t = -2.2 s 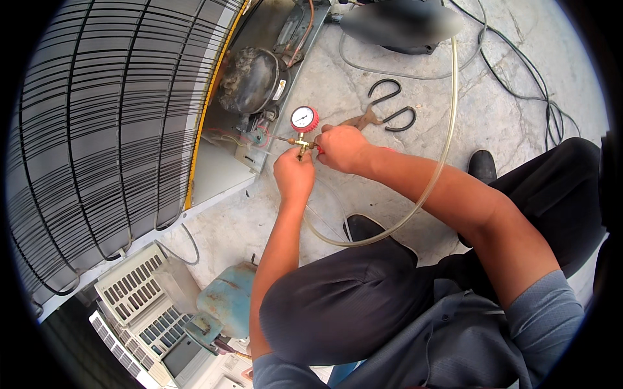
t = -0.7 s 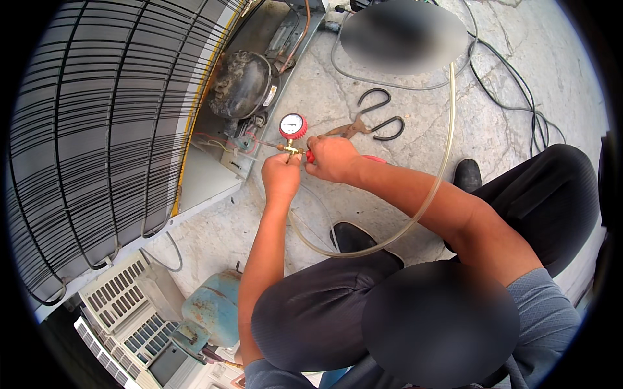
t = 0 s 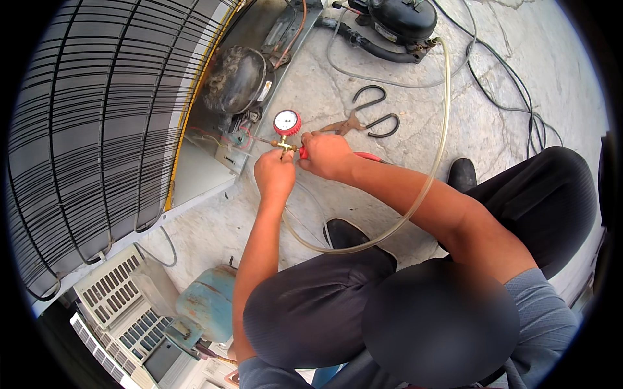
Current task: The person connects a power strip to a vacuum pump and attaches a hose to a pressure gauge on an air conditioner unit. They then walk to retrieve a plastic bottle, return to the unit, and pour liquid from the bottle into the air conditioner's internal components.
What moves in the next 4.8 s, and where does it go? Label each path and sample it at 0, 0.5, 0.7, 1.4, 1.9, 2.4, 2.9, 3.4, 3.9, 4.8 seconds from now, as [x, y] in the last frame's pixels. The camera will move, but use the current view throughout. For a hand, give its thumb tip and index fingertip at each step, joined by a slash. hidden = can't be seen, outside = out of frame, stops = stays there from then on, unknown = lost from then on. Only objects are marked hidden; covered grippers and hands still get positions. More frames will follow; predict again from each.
left hand: [290, 151]/[287, 158] [292, 148]/[292, 163] [292, 147]/[293, 159] [243, 127]/[248, 123] [242, 128]/[248, 125] [243, 122]/[248, 124] [241, 124]/[249, 125] [239, 126]/[245, 127] stops
right hand: [304, 163]/[312, 146] [307, 160]/[313, 147] [308, 161]/[313, 142] [446, 123]/[431, 104] [423, 107]/[414, 93] [427, 101]/[421, 88] [425, 108]/[433, 100] [437, 100]/[445, 92] [437, 102]/[445, 93] [438, 105]/[441, 97]

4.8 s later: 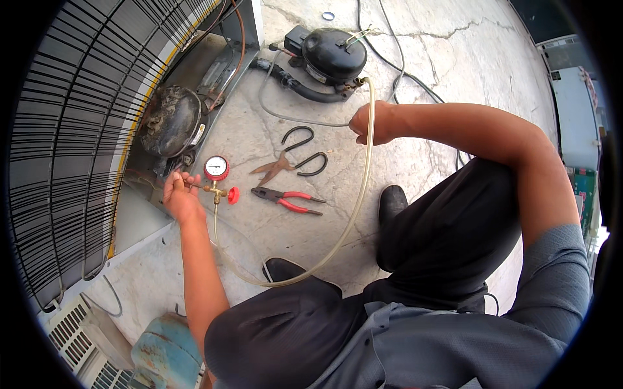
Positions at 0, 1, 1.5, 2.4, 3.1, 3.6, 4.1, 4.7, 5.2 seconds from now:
left hand: [176, 173]/[178, 169] [276, 387]/[280, 345] unknown
right hand: [365, 140]/[368, 132] [469, 269]/[472, 265] [575, 224]/[571, 230] unknown

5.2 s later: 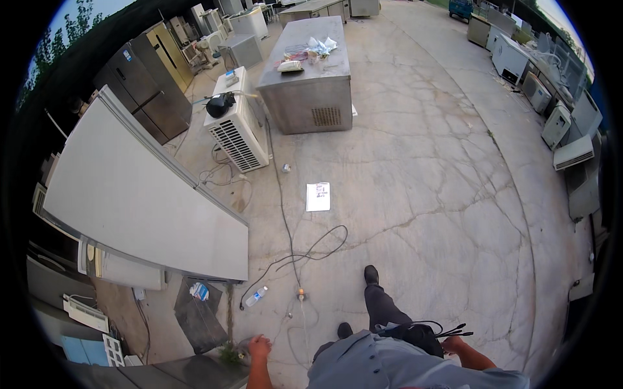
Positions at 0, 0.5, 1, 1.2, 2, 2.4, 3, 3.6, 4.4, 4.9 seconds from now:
left hand: [265, 338]/[265, 336] [320, 340]/[321, 339] [327, 336]/[326, 335] [350, 352]/[349, 350] [458, 341]/[455, 340] [465, 352]/[463, 351] outside unknown
right hand: [439, 346]/[441, 350] [444, 230]/[445, 233] [401, 202]/[405, 203] [367, 198]/[371, 198] [316, 320]/[313, 317] [333, 357]/[333, 353] outside outside unknown

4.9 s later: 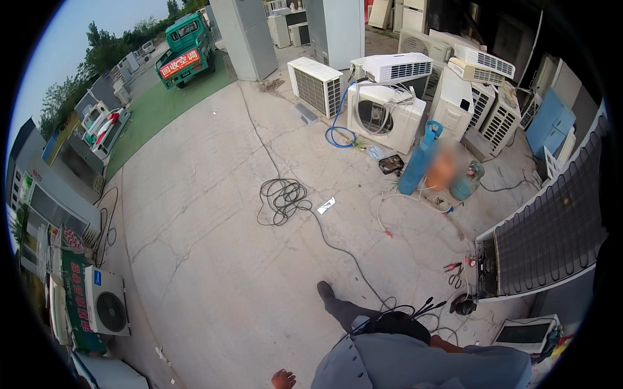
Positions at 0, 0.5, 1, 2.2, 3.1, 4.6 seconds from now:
left hand: [287, 370]/[291, 370] [258, 302]/[263, 305] [195, 220]/[197, 222] [207, 120]/[208, 122] [239, 81]/[239, 83] [262, 52]/[261, 55]
right hand: [424, 345]/[431, 345] [347, 197]/[350, 200] [309, 220]/[316, 223] [270, 111]/[271, 112] [301, 62]/[302, 65] [306, 62]/[305, 63]

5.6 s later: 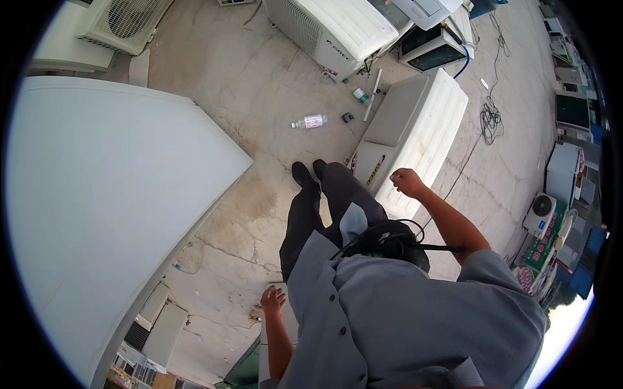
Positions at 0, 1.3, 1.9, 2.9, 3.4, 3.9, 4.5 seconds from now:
clear plastic bottle with white cap: [311, 122] [311, 122] [311, 122] [311, 122] [311, 122] [292, 93] [291, 79]
clear plastic bottle with green cap: [359, 94] [359, 94] [359, 94] [359, 94] [360, 95] [333, 98] [317, 62]
left hand: [274, 290]/[274, 287] [248, 269]/[249, 266] [254, 277]/[255, 275] [299, 151]/[301, 153] [293, 109]/[298, 121] [285, 92]/[279, 95] [298, 73]/[292, 63]
right hand: [391, 177]/[393, 180] [389, 199]/[391, 201] [395, 173]/[399, 173] [343, 121]/[347, 118] [353, 96]/[364, 86] [332, 106]/[337, 96] [317, 76]/[323, 61]

